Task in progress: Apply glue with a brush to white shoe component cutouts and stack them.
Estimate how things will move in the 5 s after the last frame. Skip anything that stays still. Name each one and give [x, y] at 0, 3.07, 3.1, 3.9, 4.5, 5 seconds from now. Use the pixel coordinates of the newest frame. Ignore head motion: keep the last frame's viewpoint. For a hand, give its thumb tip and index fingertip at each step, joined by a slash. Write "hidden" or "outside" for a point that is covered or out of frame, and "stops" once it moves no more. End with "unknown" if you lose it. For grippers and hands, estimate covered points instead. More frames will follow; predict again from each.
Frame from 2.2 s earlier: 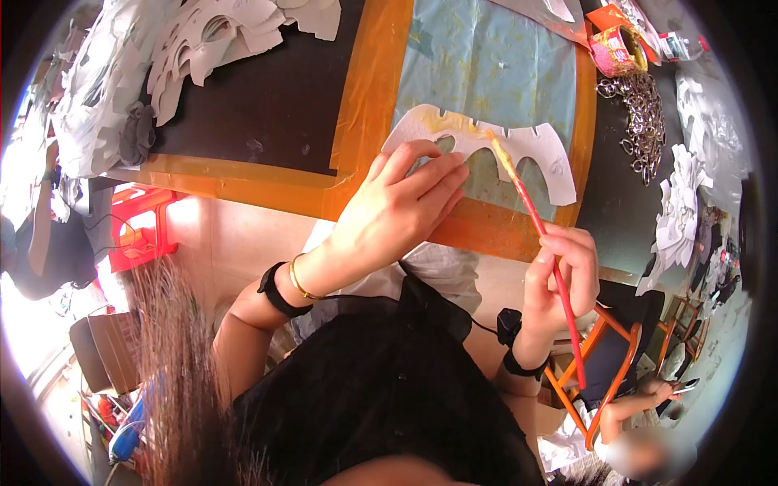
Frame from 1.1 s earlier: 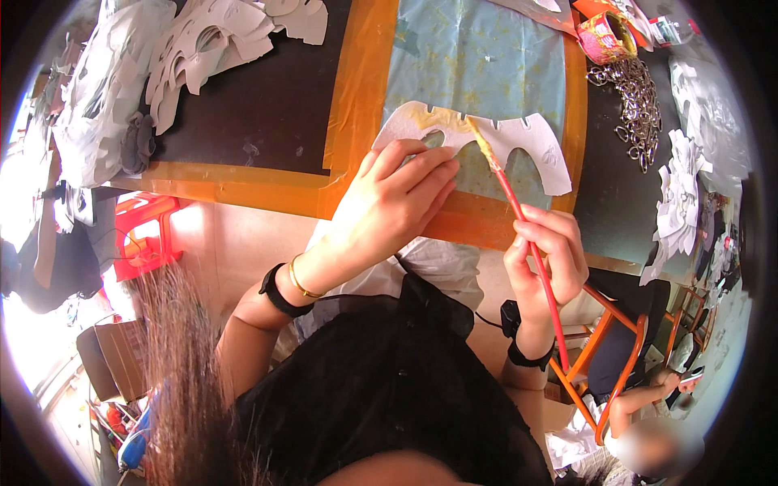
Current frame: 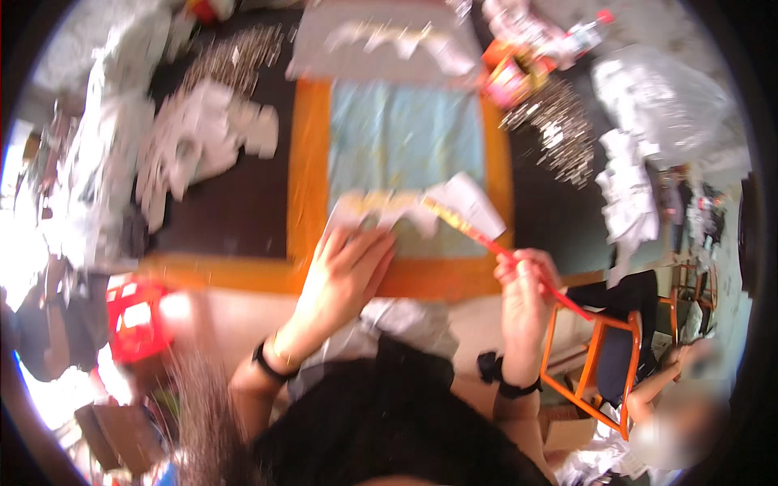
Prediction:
red-handled glue brush: [507, 254] [574, 123] [573, 121] [541, 223] [489, 280] [497, 281]
left hand: [382, 255]/[389, 238] [381, 260]/[386, 245] [381, 260]/[386, 245] [391, 257]/[391, 234] [394, 266]/[394, 240] [391, 265]/[393, 240]
right hand: [520, 263]/[515, 254] [581, 134]/[577, 122] [581, 134]/[578, 120] [545, 236]/[544, 214] [480, 279]/[479, 267] [482, 275]/[482, 265]

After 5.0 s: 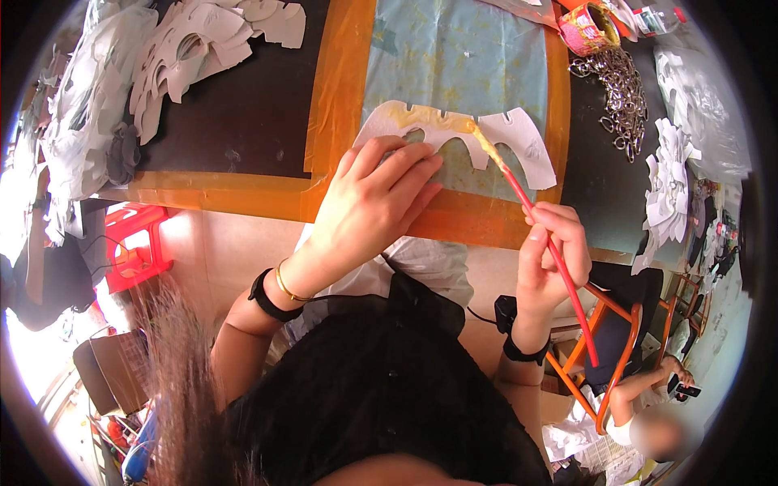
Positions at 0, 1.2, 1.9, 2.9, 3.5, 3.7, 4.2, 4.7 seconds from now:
left hand: [428, 189]/[436, 160] [423, 184]/[435, 162] [476, 207]/[485, 169] [476, 205]/[487, 167] [477, 205]/[487, 168] [474, 203]/[485, 169] [471, 197]/[479, 178] [473, 197]/[481, 177]
right hand: [531, 223]/[536, 212] [531, 231]/[536, 219] [533, 225]/[538, 215] [540, 217]/[545, 209] [544, 224]/[549, 216] [540, 231]/[545, 220] [535, 236]/[539, 227] [541, 235]/[544, 222]

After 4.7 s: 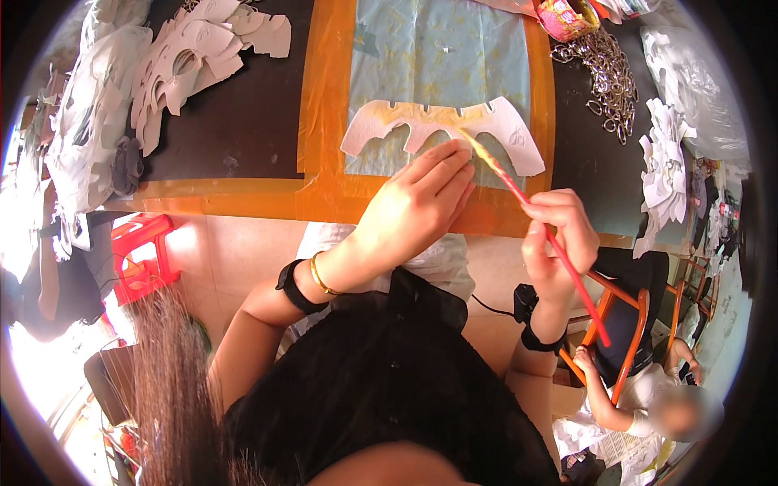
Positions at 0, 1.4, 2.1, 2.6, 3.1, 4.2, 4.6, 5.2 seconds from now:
red-handled glue brush: [546, 228] [540, 219] [545, 212] [550, 218] [569, 225] [641, 71] [614, 70] [619, 69]
right hand: [533, 221]/[534, 208] [525, 204]/[531, 195] [528, 200]/[533, 191] [537, 207]/[541, 196] [560, 215]/[563, 207] [636, 54]/[625, 50] [622, 70]/[612, 64] [622, 78]/[623, 67]

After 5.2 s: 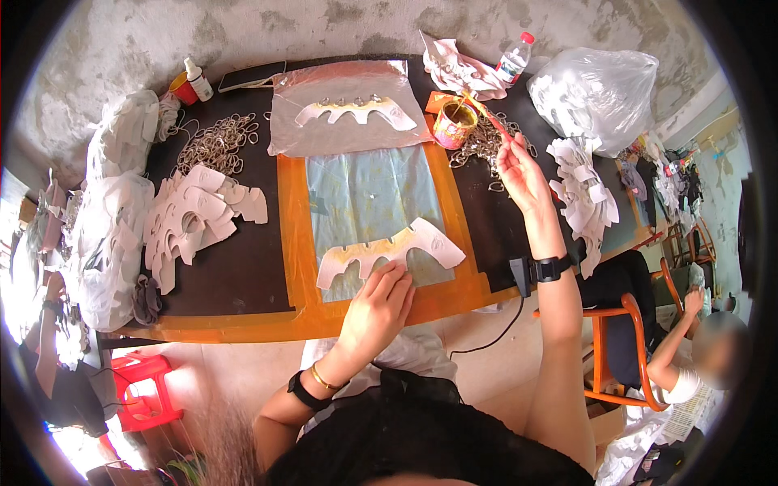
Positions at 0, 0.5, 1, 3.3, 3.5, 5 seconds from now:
red-handled glue brush: [511, 140] [528, 127] [523, 117] [491, 265] [491, 265] [489, 275]
right hand: [514, 146]/[513, 136] [535, 127]/[527, 124] [531, 114]/[522, 114] [478, 260]/[470, 248] [477, 261]/[469, 249] [474, 272]/[467, 261]

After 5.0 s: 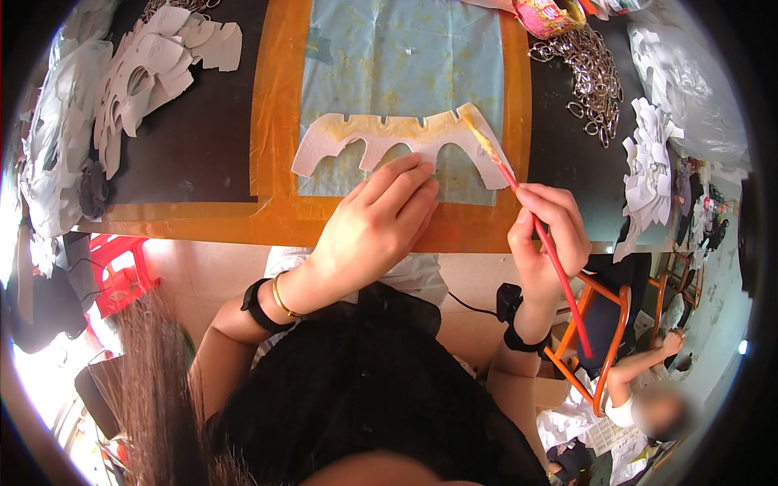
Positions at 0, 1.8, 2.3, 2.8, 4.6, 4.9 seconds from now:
red-handled glue brush: [540, 225] [538, 233] [543, 232] [534, 232] [539, 236] [519, 239]
right hand: [520, 210]/[520, 194] [525, 215]/[524, 204] [534, 212]/[534, 200] [520, 215]/[521, 204] [522, 220]/[525, 206] [500, 221]/[500, 208]

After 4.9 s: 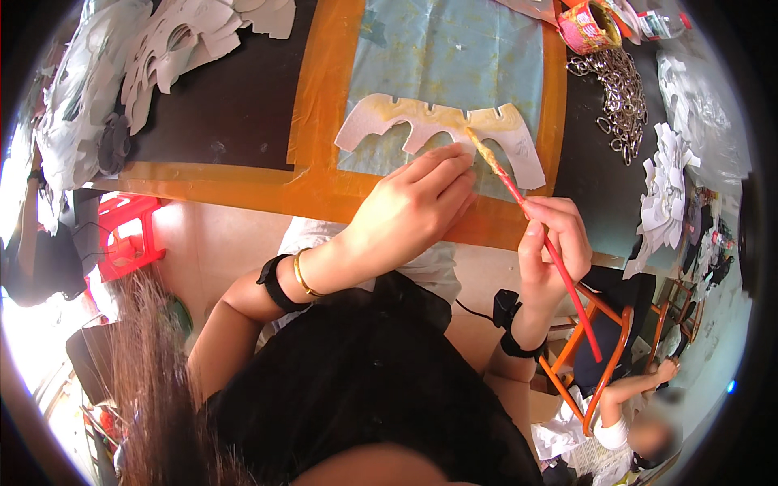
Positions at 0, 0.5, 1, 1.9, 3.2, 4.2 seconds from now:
red-handled glue brush: [545, 238] [506, 238] [492, 229] [463, 211] [462, 217] [484, 227]
left hand: [461, 197]/[469, 178] [415, 185]/[424, 165] [370, 171]/[374, 152] [371, 172]/[375, 155] [366, 169]/[374, 154] [365, 169]/[373, 155]
right hand: [528, 220]/[531, 206] [493, 216]/[495, 201] unknown

